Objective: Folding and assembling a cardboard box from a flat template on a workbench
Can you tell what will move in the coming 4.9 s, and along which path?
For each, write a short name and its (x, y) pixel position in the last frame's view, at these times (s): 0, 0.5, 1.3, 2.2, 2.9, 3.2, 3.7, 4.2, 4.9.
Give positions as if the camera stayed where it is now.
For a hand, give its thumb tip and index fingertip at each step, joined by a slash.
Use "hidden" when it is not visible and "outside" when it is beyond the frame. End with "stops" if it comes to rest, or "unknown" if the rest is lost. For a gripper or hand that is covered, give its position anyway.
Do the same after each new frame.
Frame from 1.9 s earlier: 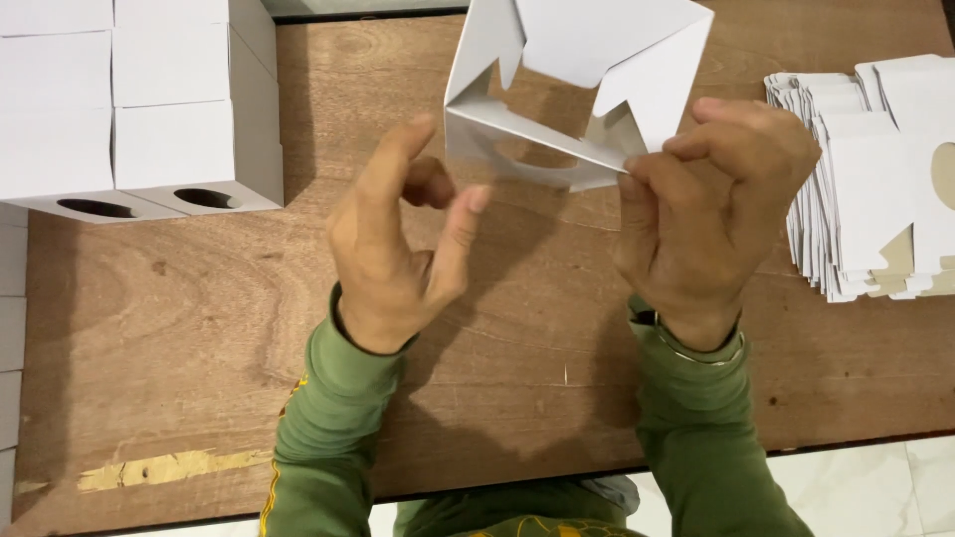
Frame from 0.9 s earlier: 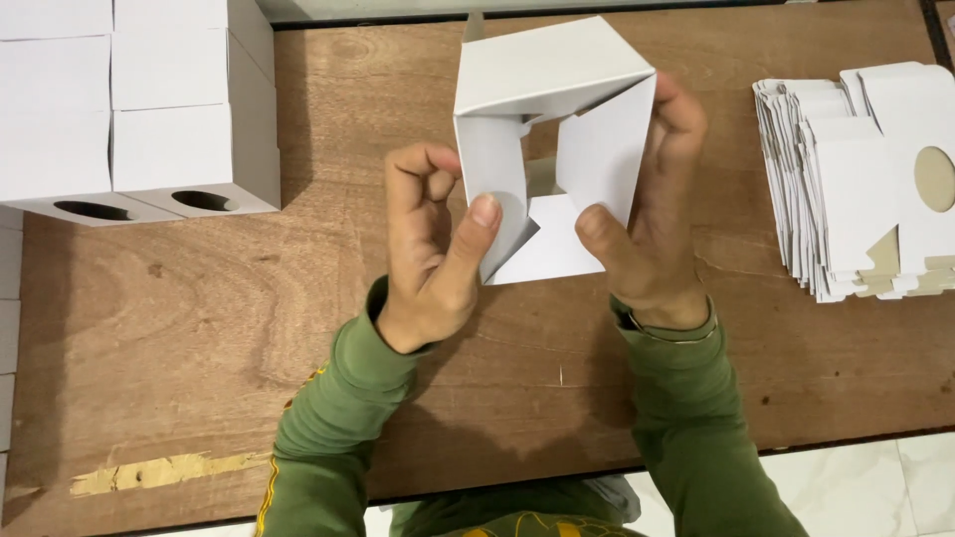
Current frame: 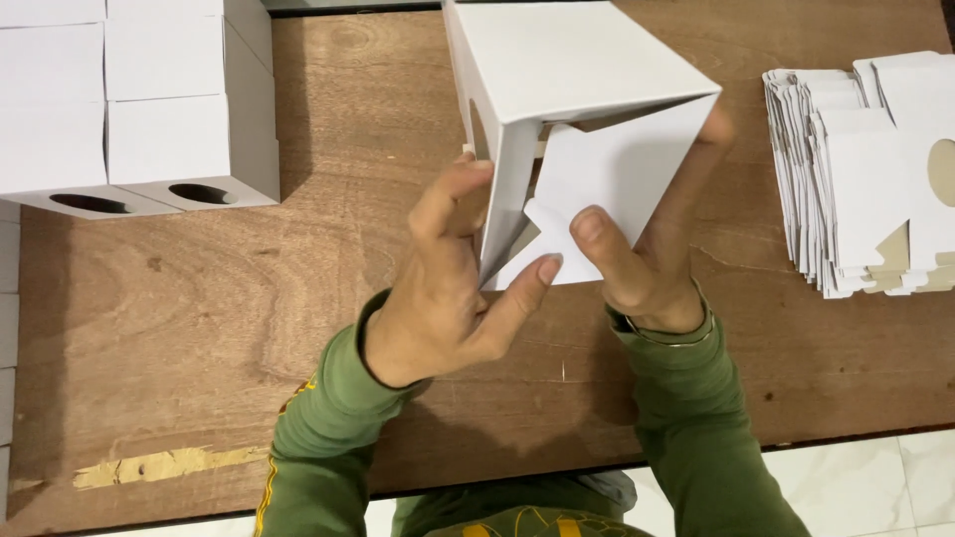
white cardboard box with oval window: (575, 134) (563, 144) (575, 142) (563, 145) (555, 142) (558, 134) (551, 169) (554, 147) (473, 154)
left hand: (551, 256)/(490, 182) (538, 260)/(457, 189) (482, 284)/(468, 212) (499, 285)/(448, 204) (519, 238)/(419, 151) (514, 233)/(428, 130) (491, 281)/(540, 186) (528, 276)/(481, 113) (484, 221)/(456, 182)
right hand: (580, 210)/(659, 110) (574, 233)/(662, 119) (569, 239)/(685, 118) (555, 244)/(617, 128) (585, 225)/(659, 102) (573, 242)/(660, 87) (656, 289)/(606, 106) (585, 166)/(618, 127) (488, 215)/(496, 191)

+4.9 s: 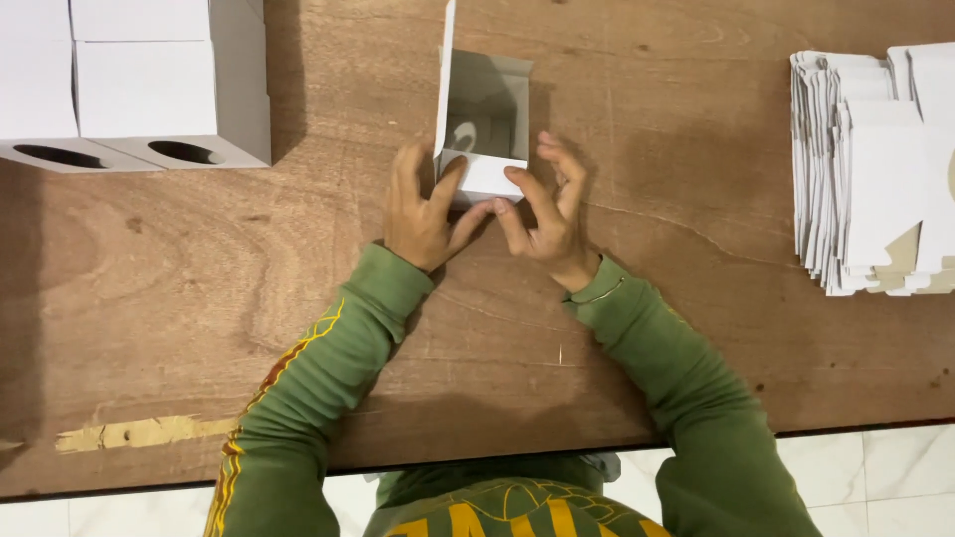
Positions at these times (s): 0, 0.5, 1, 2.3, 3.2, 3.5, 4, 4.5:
white cardboard box with oval window: (485, 127) (485, 121) (495, 135) (513, 140) (500, 139) (504, 139) (487, 138) (484, 137)
left hand: (492, 199)/(465, 155) (458, 191)/(459, 184) (474, 201)/(474, 207) (480, 214)/(484, 216) (478, 210)/(477, 210) stops
right hand: (498, 194)/(508, 168) (508, 192)/(515, 184) (497, 210)/(505, 200) (495, 210)/(498, 218) (503, 215)/(507, 209) stops

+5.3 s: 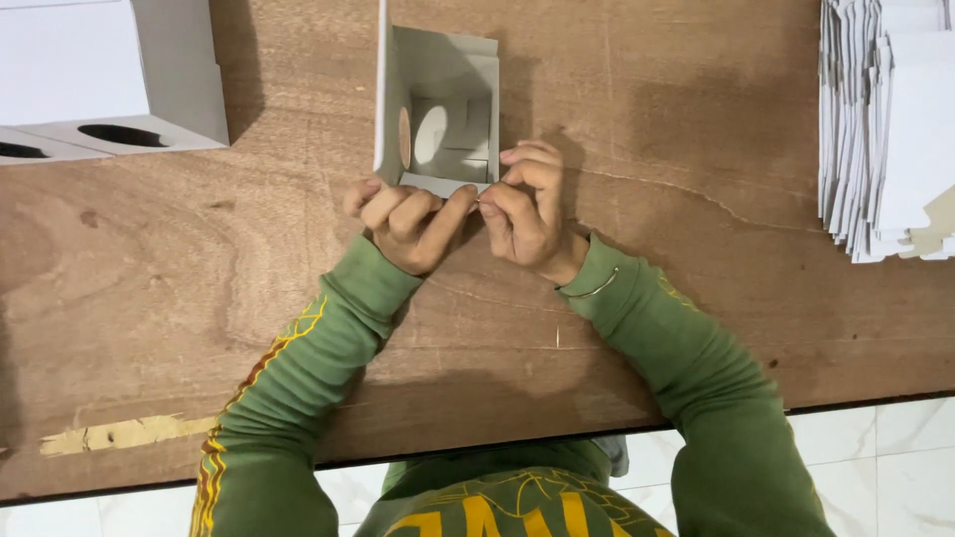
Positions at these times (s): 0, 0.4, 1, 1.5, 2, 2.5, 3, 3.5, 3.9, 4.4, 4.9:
white cardboard box with oval window: (442, 110) (445, 110) (443, 107) (444, 104) (438, 109) (453, 98) (460, 100) (468, 97) (490, 106) (481, 102) (467, 100)
left hand: (464, 194)/(467, 198) (464, 198)/(472, 196) (459, 225)/(474, 193) (459, 224)/(471, 190) (445, 192)/(462, 189) (417, 176)/(430, 178) (411, 170)/(420, 167) (426, 178)/(429, 174) (453, 195)/(461, 194) (450, 187)/(453, 186) (435, 186)/(434, 178)
right hand: (487, 204)/(487, 196) (486, 204)/(484, 195) (486, 204)/(486, 189) (485, 196)/(486, 196) (485, 195)/(488, 191) (496, 182)/(497, 179) (501, 176)/(501, 171) (507, 170)/(509, 172) (469, 190)/(476, 188) (480, 182)/(488, 186) (501, 176)/(508, 175)

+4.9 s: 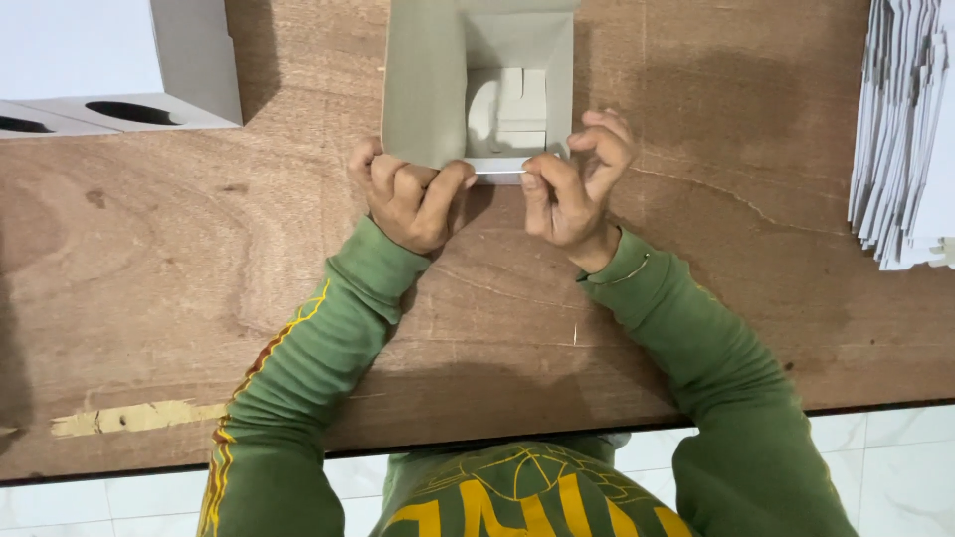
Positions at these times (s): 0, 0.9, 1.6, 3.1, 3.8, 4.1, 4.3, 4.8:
white cardboard box with oval window: (500, 90) (492, 87) (489, 90) (485, 99) (498, 107) (507, 105) (499, 109) (488, 119)
left hand: (463, 181)/(461, 172) (459, 177)/(457, 160) (454, 172)/(456, 159) (469, 178)/(433, 137) (484, 192)/(435, 130) (497, 200)/(430, 120) (500, 212)/(415, 114) (503, 201)/(394, 106)
right hand: (531, 171)/(537, 170) (548, 162)/(547, 161) (527, 163)/(552, 138) (502, 207)/(574, 110) (508, 209)/(583, 98) (495, 211)/(578, 110) (498, 221)/(580, 112) (536, 176)/(602, 137)

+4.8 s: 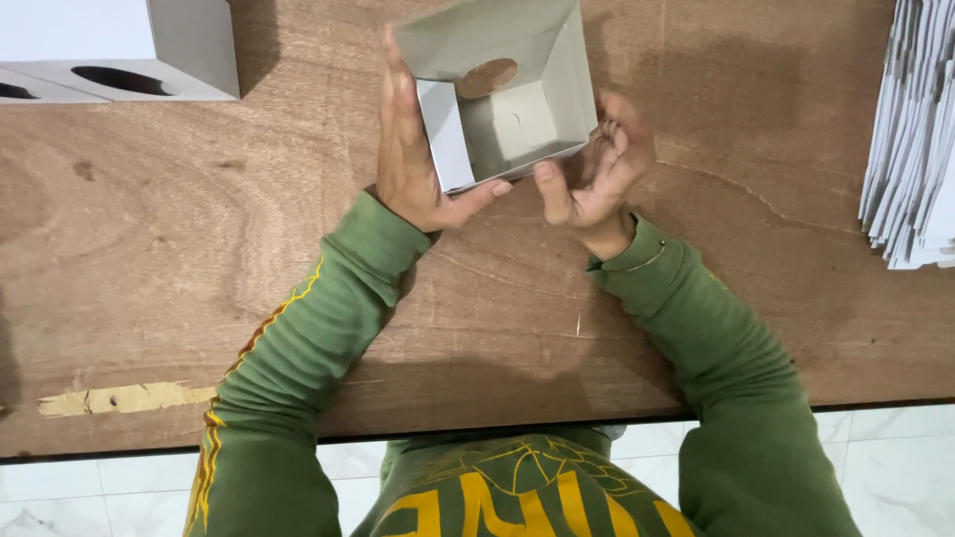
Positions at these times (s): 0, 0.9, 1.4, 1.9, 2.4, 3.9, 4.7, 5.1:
white cardboard box with oval window: (500, 98) (497, 111) (500, 94) (481, 87) (498, 82) (521, 81) (529, 90) (523, 83)
left hand: (511, 186)/(402, 80) (475, 199)/(417, 57) (513, 197)/(462, 115) (512, 186)/(501, 158) (511, 185)/(506, 154) (487, 173)/(479, 145) (476, 178)/(474, 164) (481, 167)/(479, 155)
right hand: (546, 160)/(620, 121) (516, 204)/(534, 125) (508, 174)/(531, 125) (506, 175)/(531, 118) (500, 167)/(553, 121) (512, 164)/(536, 133) (529, 170)/(536, 149) (533, 164)/(537, 146)

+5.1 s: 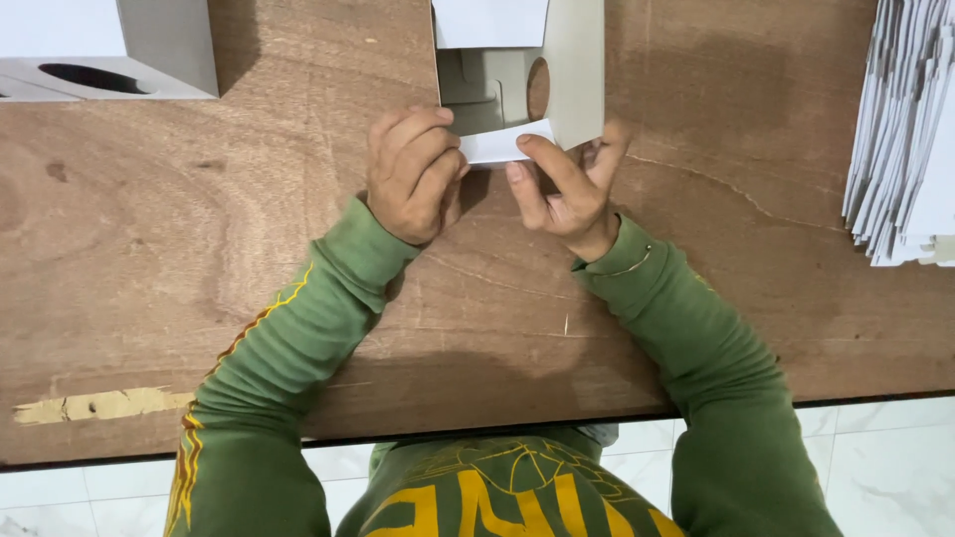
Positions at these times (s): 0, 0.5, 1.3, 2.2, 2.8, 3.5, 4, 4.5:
white cardboard box with oval window: (507, 82) (507, 82) (494, 77) (493, 78) (482, 72) (487, 72) stops
left hand: (465, 167)/(463, 154) (477, 170)/(475, 160) (477, 169)/(477, 162) (475, 191)/(488, 174) (472, 189)/(494, 171) (472, 176)/(490, 165) (479, 168)/(491, 160) (478, 164)/(486, 158)
right hand: (518, 164)/(523, 145) (514, 164)/(505, 156) (500, 167)/(499, 156) (508, 171)/(506, 159) (504, 162)/(501, 159) (508, 156)/(509, 155) (517, 152)/(515, 151) (526, 148)/(526, 145)

